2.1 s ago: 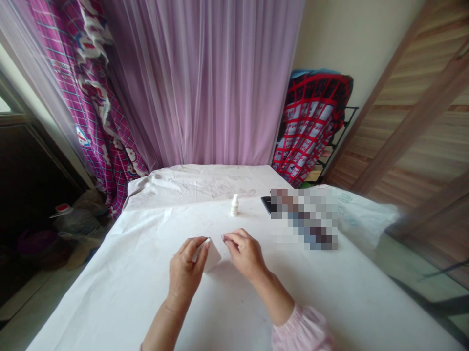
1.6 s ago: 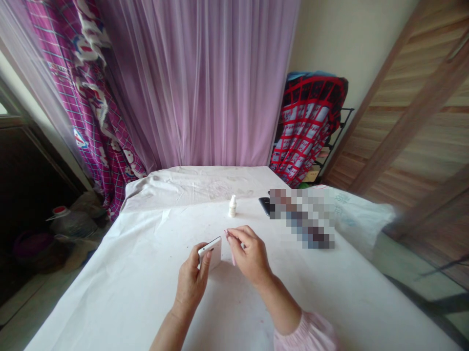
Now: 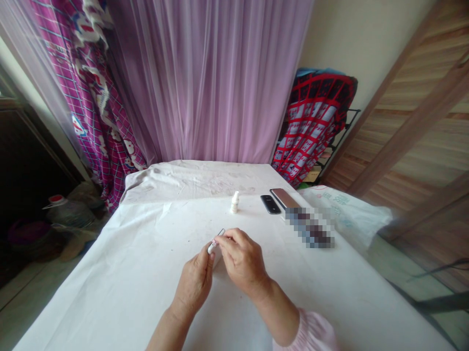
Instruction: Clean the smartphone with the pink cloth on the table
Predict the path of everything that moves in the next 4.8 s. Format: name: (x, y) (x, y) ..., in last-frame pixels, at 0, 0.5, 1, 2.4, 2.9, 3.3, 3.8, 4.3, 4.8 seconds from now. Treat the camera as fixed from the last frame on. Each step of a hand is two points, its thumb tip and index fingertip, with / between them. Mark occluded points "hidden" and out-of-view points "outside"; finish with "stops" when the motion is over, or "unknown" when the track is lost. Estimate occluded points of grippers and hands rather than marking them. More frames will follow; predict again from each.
white smartphone: (215, 249) (216, 249) (222, 244) (229, 245) (221, 251) (219, 254) stops
small pink cloth: (215, 242) (222, 235) (230, 231) (242, 252) (237, 235) (232, 239) (224, 246) (237, 234) (228, 242)
left hand: (212, 255)/(217, 244) (212, 255)/(217, 248) (217, 248)/(218, 246) (220, 253)/(221, 248) (212, 259)/(217, 253) stops
right hand: (224, 243)/(212, 240) (229, 236)/(218, 233) (235, 234)/(226, 231) (242, 236)/(237, 237) (241, 235)/(235, 231) (237, 241)/(229, 239) (229, 248)/(221, 247) (242, 236)/(235, 233) (232, 244)/(224, 244)

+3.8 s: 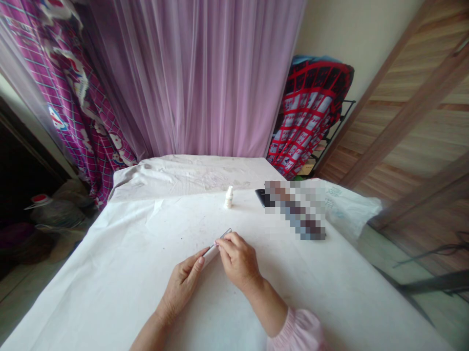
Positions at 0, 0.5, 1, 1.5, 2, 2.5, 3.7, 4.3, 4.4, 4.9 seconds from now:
small pink cloth: (217, 243) (231, 230) (221, 239) (228, 232) (226, 233) (215, 243) (225, 234) (214, 243) (214, 243) (227, 232)
left hand: (206, 258)/(211, 249) (206, 258)/(211, 252) (207, 259)/(212, 252) (207, 258)/(212, 252) (206, 259)/(211, 251) (206, 259)/(209, 249) (206, 259)/(212, 250) (201, 262)/(205, 255) stops
right hand: (223, 245)/(214, 244) (236, 231)/(228, 229) (226, 241)/(218, 241) (232, 234)/(225, 232) (231, 234)/(224, 233) (219, 245)/(213, 245) (229, 237)/(222, 236) (220, 245)/(212, 244) (220, 245)/(212, 244) (231, 233)/(225, 231)

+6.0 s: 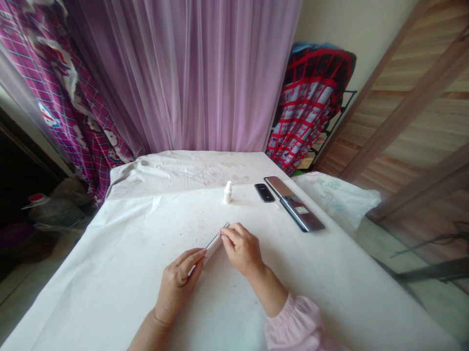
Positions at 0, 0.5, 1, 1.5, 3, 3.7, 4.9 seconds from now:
right hand: (226, 234)/(218, 233) (231, 228)/(224, 226) (224, 236)/(217, 235) (230, 229)/(223, 228) (229, 230)/(222, 229) (227, 233)/(220, 233) (233, 229)/(226, 227)

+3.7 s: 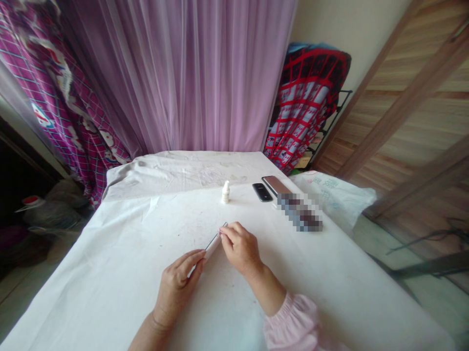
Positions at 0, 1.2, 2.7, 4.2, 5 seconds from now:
small pink cloth: (221, 232) (226, 229) (211, 241) (213, 241) (220, 234)
right hand: (225, 233)/(218, 233) (231, 229)/(224, 228) (216, 243)/(209, 243) (219, 243)/(211, 245) (225, 236)/(218, 235)

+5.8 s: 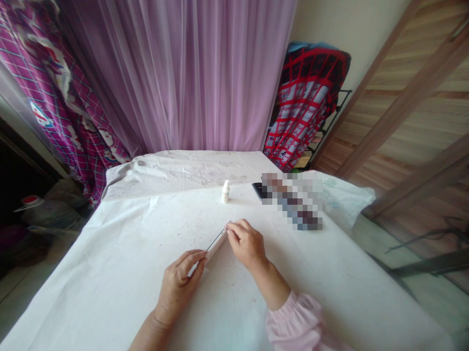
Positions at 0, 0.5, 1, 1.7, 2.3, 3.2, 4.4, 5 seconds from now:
white smartphone: (213, 247) (210, 249) (210, 250) (213, 245) (211, 246) (212, 244) (221, 237) (221, 233)
small pink cloth: (228, 227) (213, 243) (212, 242) (228, 225) (217, 236) (224, 225) (239, 240) (239, 239)
left hand: (202, 260)/(207, 257) (203, 259)/(207, 256) (202, 260)/(207, 255) (202, 260)/(207, 256) (202, 259)/(206, 256) (201, 260)/(206, 256) (228, 249)/(230, 243) (220, 232)/(218, 233)
right hand: (231, 230)/(224, 228) (218, 245)/(210, 245) (218, 244)/(210, 243) (231, 226)/(226, 224) (222, 238)/(214, 237) (228, 227)/(223, 225) (238, 224)/(233, 222) (240, 226)/(233, 225)

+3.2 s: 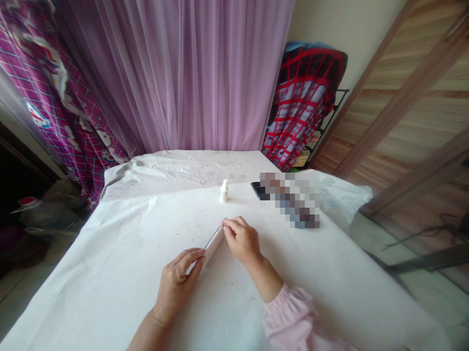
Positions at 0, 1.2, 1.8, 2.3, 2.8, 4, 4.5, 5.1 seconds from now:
white smartphone: (211, 243) (220, 236) (220, 232) (223, 238) (217, 243) stops
small pink cloth: (223, 224) (238, 239) (238, 238) (233, 229) (227, 233) (219, 238) (231, 230) (220, 238)
left hand: (200, 259)/(205, 255) (227, 248)/(229, 242) (219, 232)/(217, 233) (217, 238)/(221, 235) (201, 256)/(215, 242) stops
right hand: (227, 226)/(222, 224) (237, 223)/(232, 222) (238, 225)/(232, 224) (235, 229)/(229, 228) (231, 233)/(224, 234) (224, 239)/(218, 240) (235, 230)/(229, 229) (225, 238)/(218, 238)

